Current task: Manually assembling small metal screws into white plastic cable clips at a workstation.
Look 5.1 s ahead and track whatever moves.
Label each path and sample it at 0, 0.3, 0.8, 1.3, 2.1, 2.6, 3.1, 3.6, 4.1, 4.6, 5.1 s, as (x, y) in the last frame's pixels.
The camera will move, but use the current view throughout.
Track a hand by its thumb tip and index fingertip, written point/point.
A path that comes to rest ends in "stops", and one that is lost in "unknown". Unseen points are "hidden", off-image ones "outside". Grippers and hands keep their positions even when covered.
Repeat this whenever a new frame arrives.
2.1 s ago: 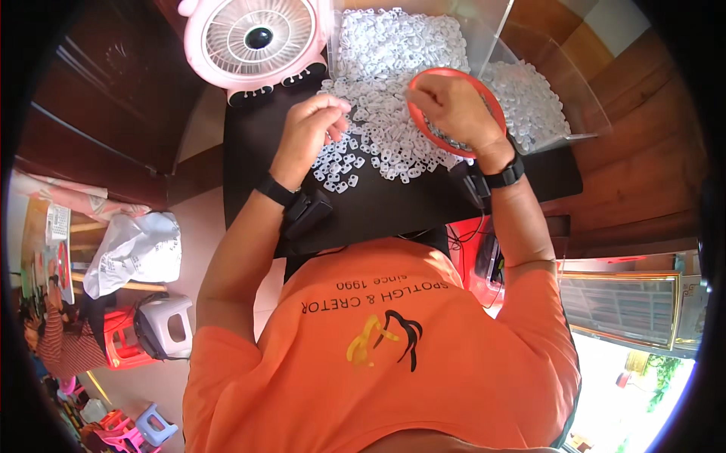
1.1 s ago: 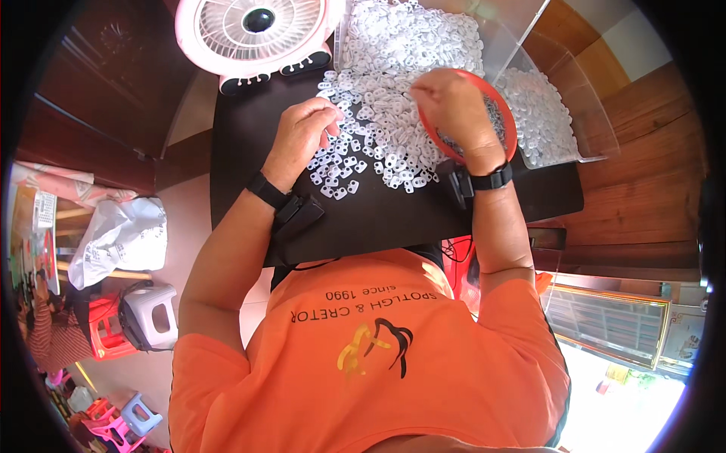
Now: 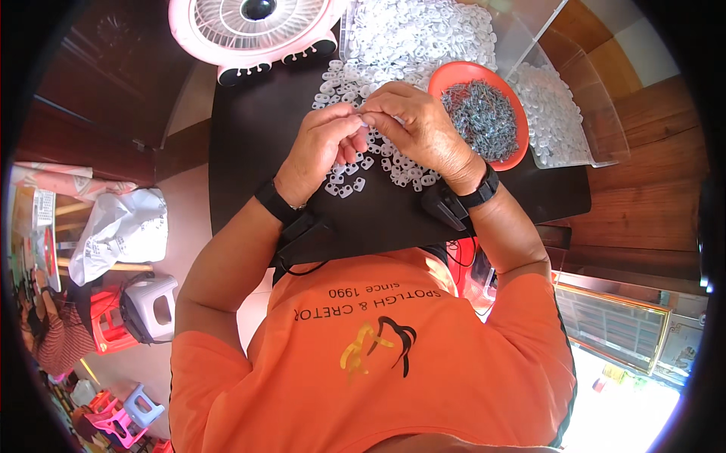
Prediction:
white plastic clip assembly: (360, 117) (361, 116) (353, 115) (351, 111) (354, 111) (349, 105) (351, 107) (350, 109) (350, 114) (353, 115) (355, 121)
small metal screw: hidden hidden hidden hidden hidden (376, 84) (356, 100) (355, 106) (353, 110) (357, 110) (357, 117)
left hand: (355, 115)/(365, 131) (353, 114)/(358, 131) (349, 113)/(353, 129) (350, 110)/(352, 124) (352, 110)/(356, 124) (345, 106)/(351, 122) (350, 108)/(353, 123) (350, 111)/(351, 128) (350, 120)/(346, 131) (353, 118)/(356, 130) (355, 124)/(354, 138)
right hand: (370, 120)/(369, 110) (370, 126)/(365, 108) (411, 97)/(410, 84) (452, 85)/(453, 86) (464, 84)/(465, 83) (388, 87)/(379, 81) (361, 97)/(357, 98) (359, 103)/(356, 105) (360, 113)/(362, 114) (365, 111)/(367, 110) (366, 119)/(373, 116)

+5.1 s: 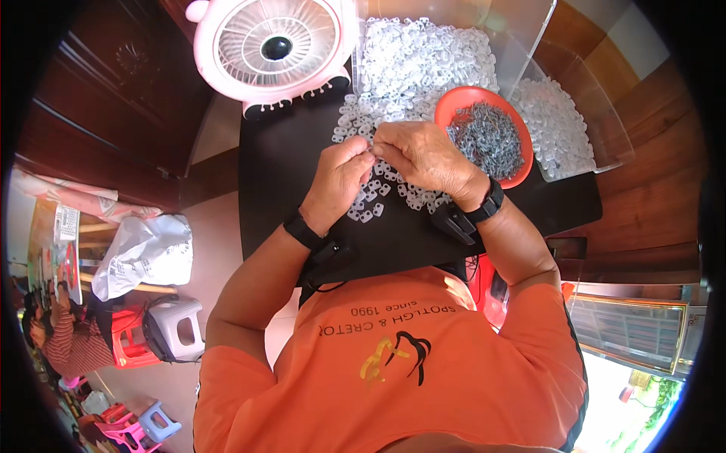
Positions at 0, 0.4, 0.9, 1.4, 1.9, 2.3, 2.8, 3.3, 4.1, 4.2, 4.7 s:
white plastic clip assembly: (371, 151) (370, 145) (367, 143) (370, 146) (365, 142) (361, 142) (358, 136) (358, 135) (363, 141) (367, 145) (369, 145)
white oval plastic clip piece: hidden hidden hidden hidden hidden hidden hidden hidden (396, 150) (391, 145) (381, 144)
left hand: (370, 153)/(370, 167) (369, 144)/(372, 160) (367, 147)/(367, 160) (369, 150)/(369, 163) (363, 144)/(363, 158) (359, 140)/(362, 156) (357, 136)/(360, 150) (359, 139)/(360, 150) (363, 144)/(364, 158) (366, 146)/(367, 161) (365, 145)/(371, 157)
right hand: (380, 149)/(386, 146) (382, 125)/(387, 133) (382, 134)/(380, 133) (383, 144)/(384, 140) (429, 88)/(431, 85) (465, 105)/(464, 99) (408, 163)/(407, 149) (404, 136)/(406, 128) (404, 153)/(401, 144) (399, 148)/(395, 139) (390, 149)/(379, 137)

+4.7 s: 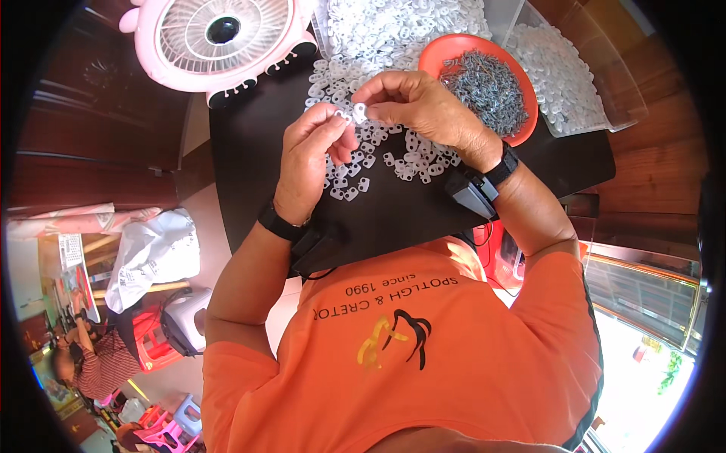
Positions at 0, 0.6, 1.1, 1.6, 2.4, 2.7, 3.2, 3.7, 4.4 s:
white oval plastic clip piece: (360, 112) (354, 117) (356, 109) (354, 104) (347, 111) (345, 113) (349, 114) (352, 118) (352, 126)
right hand: (369, 116)/(356, 104) (360, 122)/(357, 118) (364, 103)/(354, 104) (366, 99)/(355, 97) (360, 112)/(349, 101) (355, 124)/(347, 107) (354, 132)/(352, 107) (354, 136)/(348, 110) (357, 136)/(353, 123)

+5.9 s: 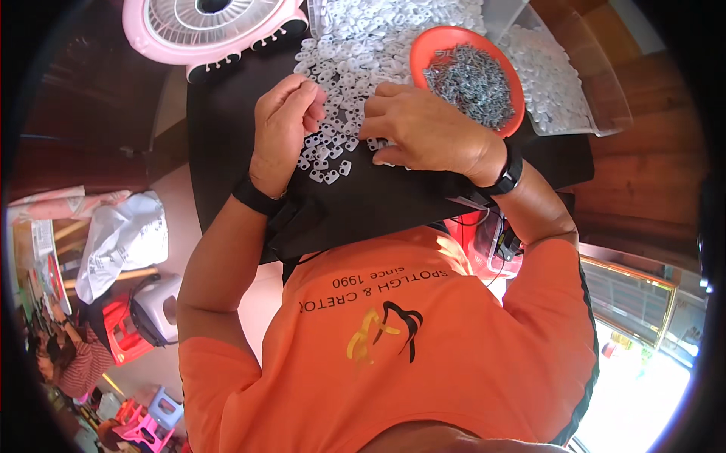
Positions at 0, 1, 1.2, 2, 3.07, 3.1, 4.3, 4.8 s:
white plastic clip assembly: (319, 87) (344, 109) (344, 102) (345, 104) (340, 111) (340, 111) (330, 101) (330, 101)
left hand: (311, 84)/(323, 100) (338, 102)/(356, 117) (335, 103)/(347, 114) (337, 105)/(342, 115) (328, 106)/(340, 116) (329, 107)/(340, 117) (327, 102)/(327, 117) (327, 102)/(328, 117)
right hand: (383, 157)/(374, 138) (358, 108)/(348, 95) (354, 110)/(345, 95) (352, 117)/(352, 99) (354, 116)/(346, 105) (353, 117)/(345, 105) (412, 61)/(416, 60) (408, 65)/(409, 61)

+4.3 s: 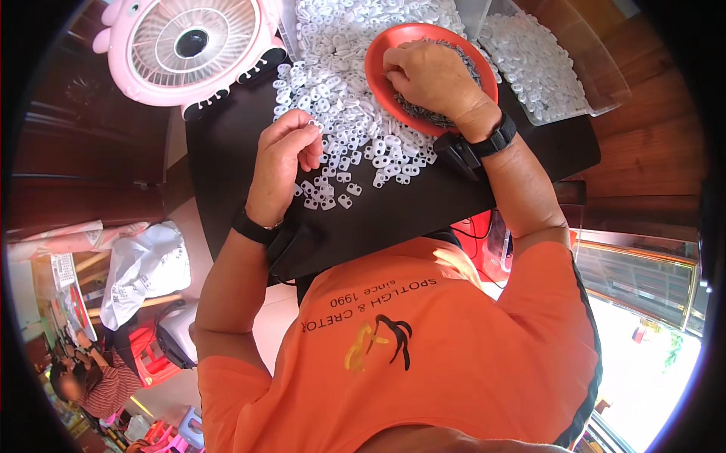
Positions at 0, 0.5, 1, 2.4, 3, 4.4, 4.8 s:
white plastic clip assembly: (316, 125) (317, 125) (318, 125) (329, 131) (334, 137) (340, 143) (332, 138)
small metal screw: hidden hidden hidden (338, 124) (337, 129) (339, 139) (336, 135)
left hand: (313, 126)/(316, 140) (314, 126)/(317, 141) (313, 127)/(316, 140) (327, 136)/(327, 145) (332, 142)/(327, 150) (335, 147)/(336, 146) (328, 141)/(328, 152)
right hand: (395, 72)/(398, 69) (390, 76)/(392, 72) (401, 78)/(403, 76) (350, 123)/(338, 110) (348, 131)/(341, 118) (349, 141)/(342, 130) (344, 139)/(333, 131)

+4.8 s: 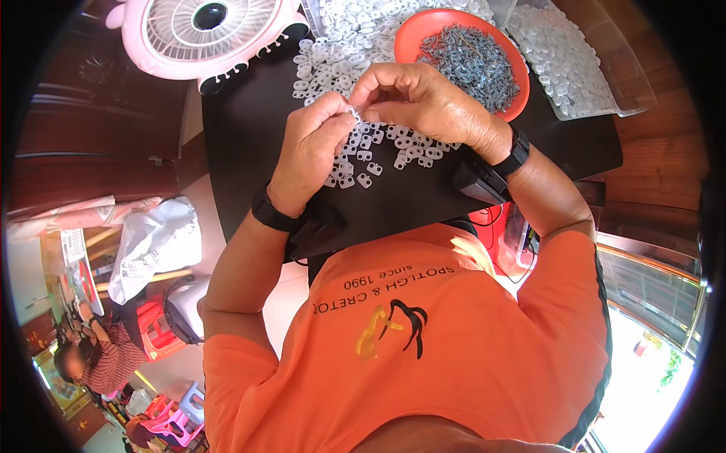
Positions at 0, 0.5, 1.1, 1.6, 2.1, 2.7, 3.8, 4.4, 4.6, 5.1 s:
white plastic clip assembly: (354, 114) (355, 112) (330, 99) (337, 101) (337, 101) (346, 108) (350, 111) (354, 114) (352, 108) (355, 108)
white oval plastic clip piece: hidden hidden hidden hidden (387, 126) (365, 99) (362, 94) (360, 112) (355, 103) (358, 105)
left hand: (350, 117)/(349, 129) (352, 115)/(351, 127) (326, 99)/(330, 109) (335, 103)/(336, 113) (334, 101)/(336, 113) (339, 106)/(348, 118) (346, 110)/(349, 122) (352, 115)/(351, 129) (350, 111)/(352, 124) (345, 108)/(357, 120)
right hand: (367, 117)/(356, 107) (363, 109)/(364, 107) (407, 131)/(404, 126) (390, 127)/(385, 117) (398, 132)/(393, 118) (375, 104)/(360, 91) (367, 88)/(367, 101) (363, 108)/(369, 111) (361, 108)/(361, 97) (363, 121)/(351, 97)

